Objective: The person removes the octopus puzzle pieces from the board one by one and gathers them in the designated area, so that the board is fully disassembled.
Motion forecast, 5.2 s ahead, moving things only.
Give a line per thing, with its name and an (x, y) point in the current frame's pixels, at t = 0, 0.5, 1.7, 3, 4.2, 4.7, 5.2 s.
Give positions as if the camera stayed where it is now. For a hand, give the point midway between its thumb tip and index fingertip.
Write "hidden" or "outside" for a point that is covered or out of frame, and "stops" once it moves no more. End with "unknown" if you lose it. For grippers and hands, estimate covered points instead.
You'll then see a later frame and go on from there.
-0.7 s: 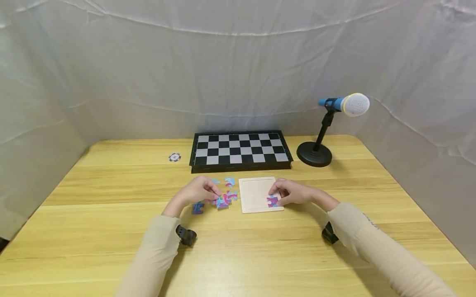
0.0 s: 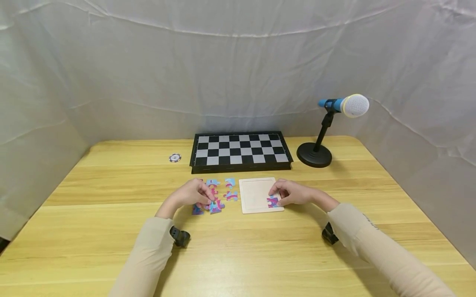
left hand: (213, 202) (214, 200) (233, 195) (267, 194) (272, 199) stops

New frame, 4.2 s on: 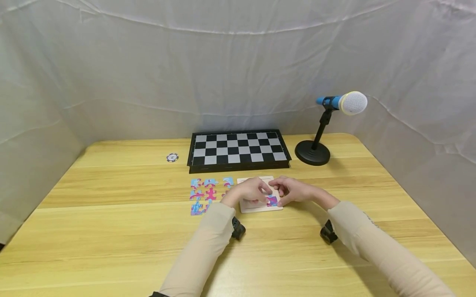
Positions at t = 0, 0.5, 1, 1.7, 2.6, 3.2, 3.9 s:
purple and blue corner puzzle piece: (271, 200) (272, 200) (272, 200) (271, 200) (256, 199) (245, 199) (234, 203)
left hand: (270, 198) (272, 195) (271, 195) (269, 194) (256, 193) (244, 192) (234, 197)

